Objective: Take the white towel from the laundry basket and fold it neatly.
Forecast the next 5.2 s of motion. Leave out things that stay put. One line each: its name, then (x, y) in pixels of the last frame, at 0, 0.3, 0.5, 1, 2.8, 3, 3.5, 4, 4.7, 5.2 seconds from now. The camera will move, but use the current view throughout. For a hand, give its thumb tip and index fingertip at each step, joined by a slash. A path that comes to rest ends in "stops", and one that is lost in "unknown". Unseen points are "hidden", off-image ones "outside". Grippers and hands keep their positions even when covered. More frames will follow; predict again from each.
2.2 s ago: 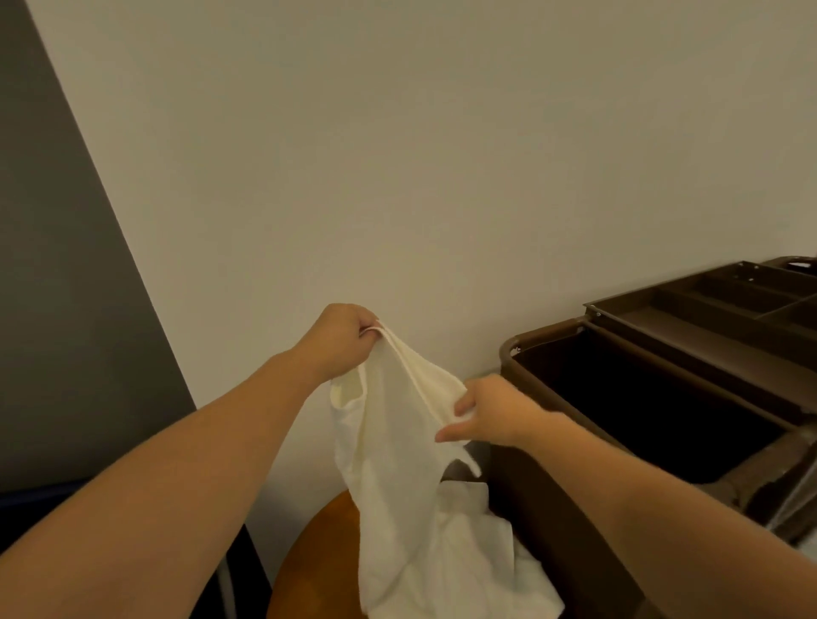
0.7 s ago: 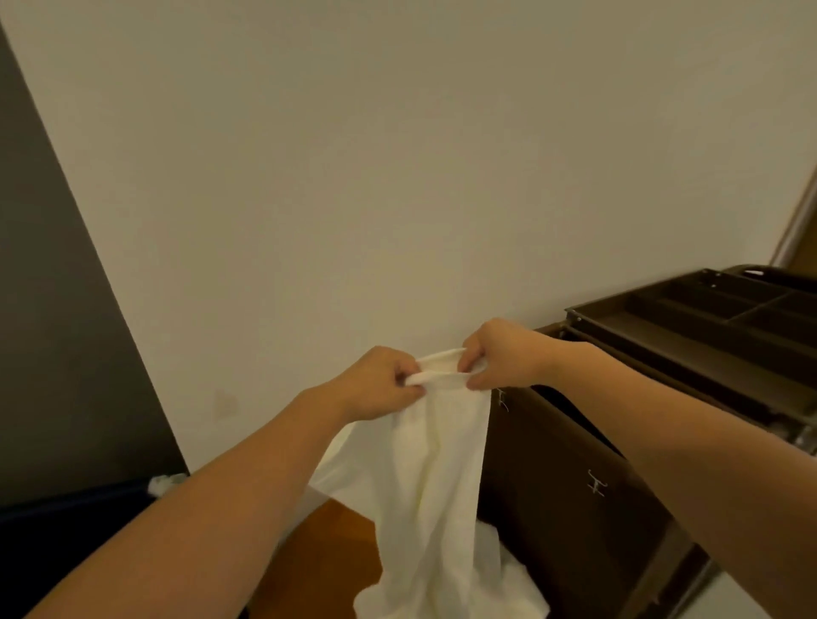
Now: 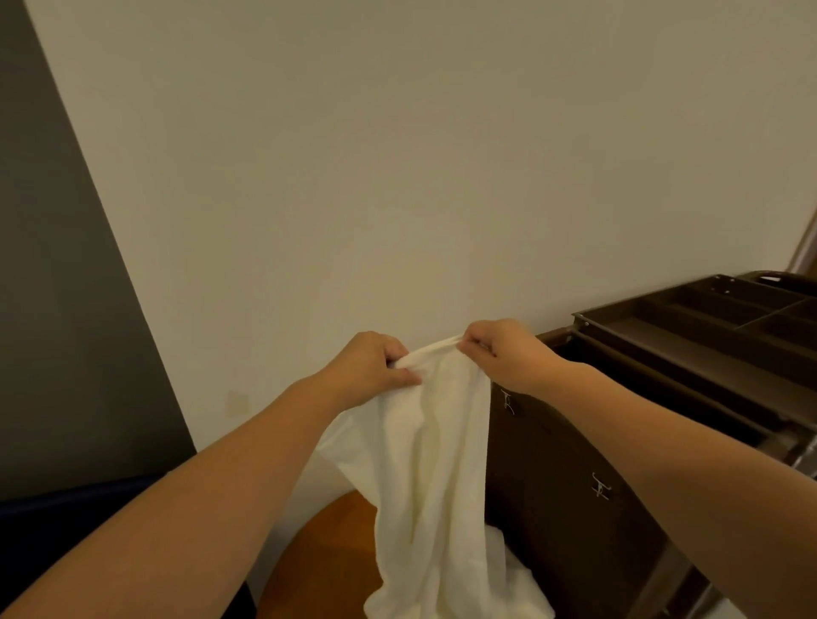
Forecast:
white towel: (428, 485) (430, 482) (425, 481) (414, 442) hidden hidden outside (401, 185) (386, 363) (429, 551)
left hand: (421, 381)/(409, 380) (378, 440)/(378, 437) (329, 449)/(333, 453) (265, 282)/(271, 280) unknown
right hand: (458, 340)/(469, 356) (452, 318)/(468, 328) (465, 336)/(484, 337) (548, 246)/(553, 256) unknown

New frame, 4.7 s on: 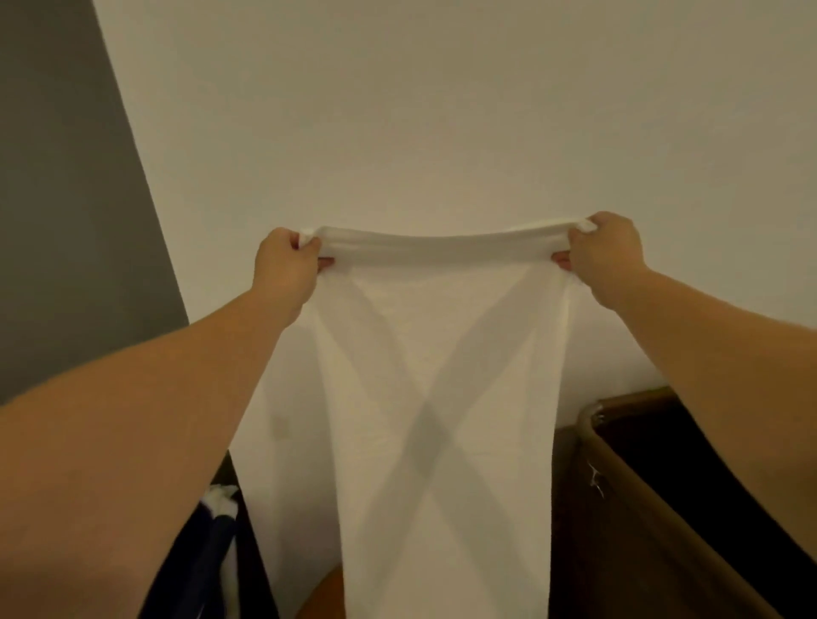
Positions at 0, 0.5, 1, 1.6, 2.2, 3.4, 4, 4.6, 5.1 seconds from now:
white towel: (444, 428) outside outside outside outside outside outside outside outside
left hand: (312, 240)/(312, 250) (309, 494)/(312, 504) outside outside outside (355, 569)/(353, 573) (241, 422)/(227, 405) (69, 447)/(76, 383) outside
right hand: (564, 242)/(567, 238) (599, 465)/(590, 463) outside outside outside/(522, 617) (502, 555)/(506, 542) (655, 406)/(669, 393) (699, 508)/(668, 493) (649, 425)/(659, 392)

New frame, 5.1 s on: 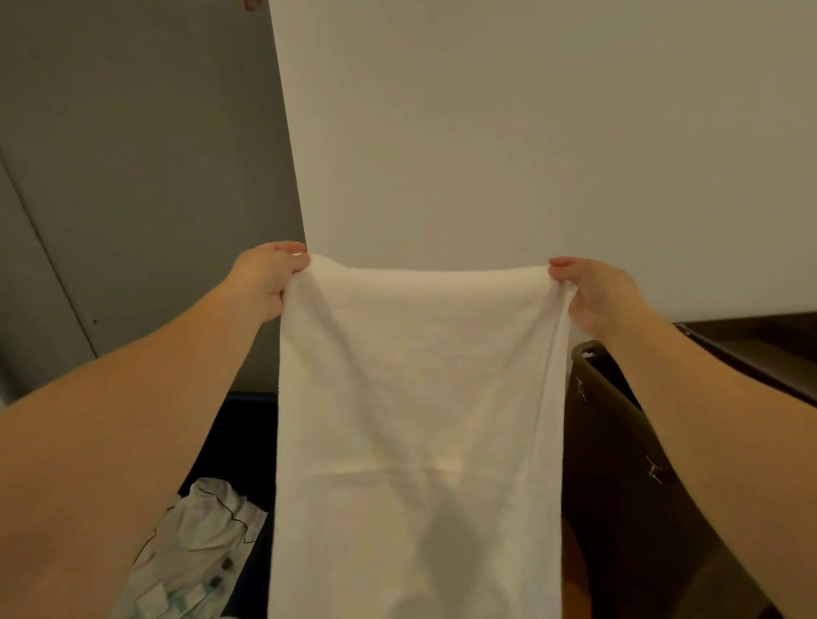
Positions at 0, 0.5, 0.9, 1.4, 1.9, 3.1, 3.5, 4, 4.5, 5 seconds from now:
white towel: (421, 440) (456, 388) (460, 377) (466, 425) (467, 453) (460, 534) (456, 542) (460, 529) stops
left hand: (309, 257)/(307, 246) (328, 240)/(326, 232) (329, 234)/(320, 224) (347, 239)/(337, 229) (379, 307)/(372, 301) (388, 538)/(382, 538) (380, 583)/(374, 573) (379, 517)/(380, 508) (267, 583)/(270, 573) outside
right hand: (546, 278)/(549, 263) (591, 239)/(595, 215) (605, 233)/(609, 213) (611, 254)/(620, 239) (559, 315)/(563, 308) (525, 538)/(525, 529) (541, 590)/(542, 590) (466, 506)/(460, 505) (388, 491)/(383, 492) (224, 557)/(217, 563)

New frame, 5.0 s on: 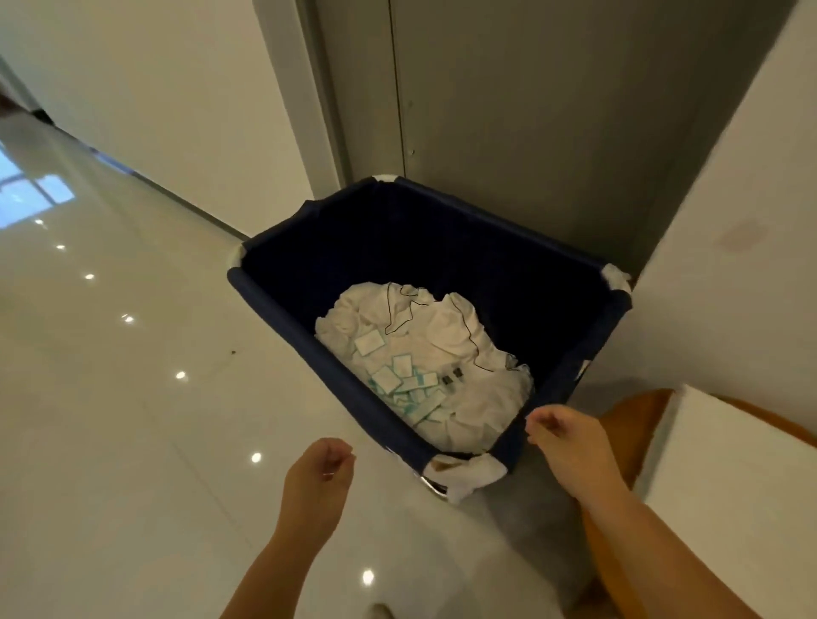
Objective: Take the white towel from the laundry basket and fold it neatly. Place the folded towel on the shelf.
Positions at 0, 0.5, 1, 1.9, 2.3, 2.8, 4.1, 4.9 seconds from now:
white towel: (740, 504) (740, 504) (740, 504) (731, 535) (731, 531) (761, 536) hidden hidden
left hand: (347, 459)/(350, 457) (329, 424)/(335, 422) (496, 436)/(505, 431) (681, 462)/(649, 448) (692, 461)/(670, 446) (728, 457)/(715, 445) unknown
right hand: (524, 424)/(518, 427) (468, 432)/(458, 428) (603, 450)/(596, 447) outside outside outside unknown

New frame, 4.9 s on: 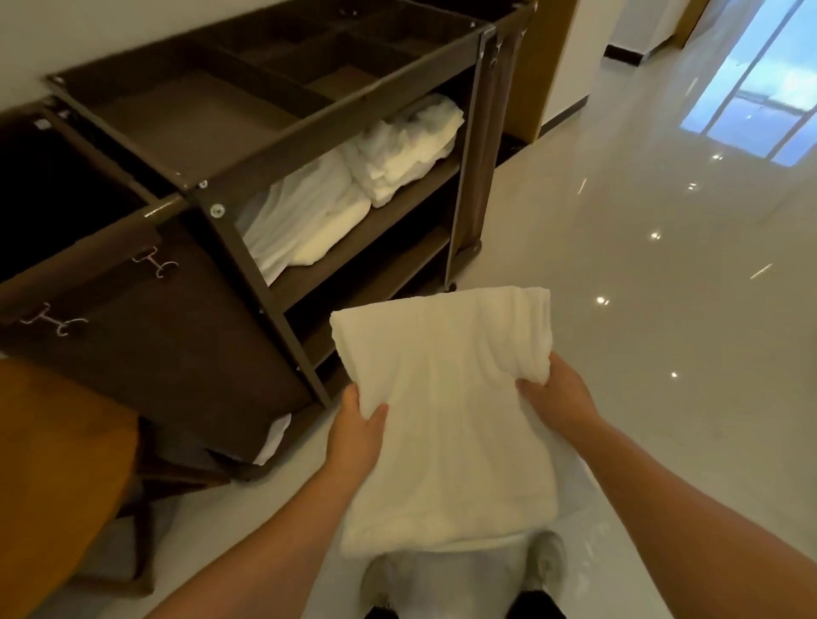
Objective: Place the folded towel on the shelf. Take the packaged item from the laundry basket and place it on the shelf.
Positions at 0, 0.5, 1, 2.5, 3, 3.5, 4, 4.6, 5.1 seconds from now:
white towel: (449, 415) (482, 327) (408, 300) (363, 301) (347, 293) (331, 287) (382, 239) hidden hidden
left hand: (383, 402)/(374, 386) (421, 343)/(400, 337) (367, 318)/(354, 321) (359, 317)/(355, 299) (354, 316)/(335, 299) (340, 312)/(326, 299) (341, 329)/(328, 325) outside outside
right hand: (523, 380)/(526, 351) (511, 292)/(509, 274) (422, 268)/(420, 258) (373, 296)/(360, 289) (372, 312)/(349, 287) (348, 300)/(335, 282) (353, 277)/(336, 278) (116, 491)/(40, 488) outside

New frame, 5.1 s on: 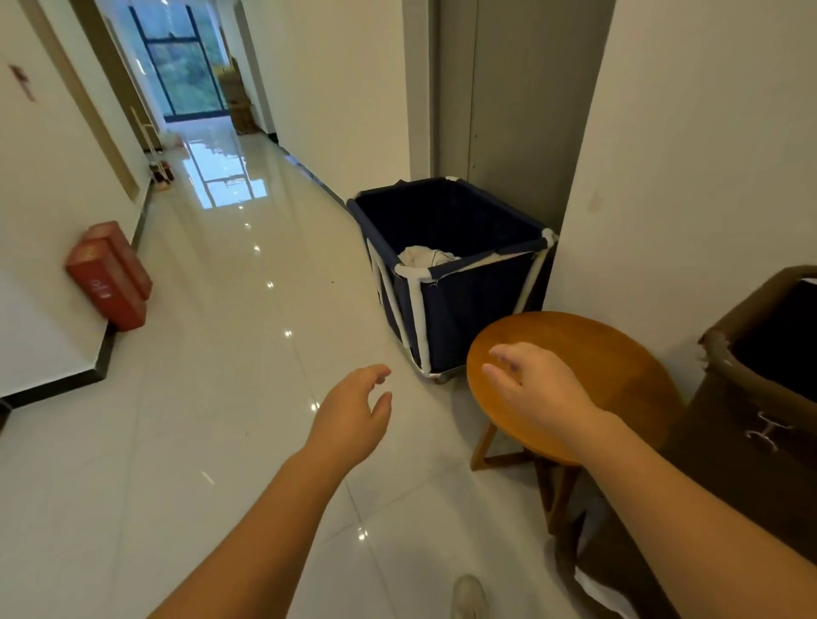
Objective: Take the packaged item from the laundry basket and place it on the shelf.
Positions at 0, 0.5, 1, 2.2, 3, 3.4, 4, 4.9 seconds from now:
left hand: (387, 387)/(388, 361) (379, 268)/(379, 257) (354, 230)/(357, 224) (409, 217)/(416, 217) (414, 261)/(419, 266) (415, 282)/(421, 285) (415, 280)/(417, 289) (404, 284)/(411, 287)
right hand: (484, 360)/(487, 338) (438, 250)/(439, 244) (401, 223)/(407, 223) (447, 230)/(454, 235) (424, 281)/(427, 287) (428, 302)/(431, 303) (427, 309)/(428, 307) (413, 303)/(413, 307)

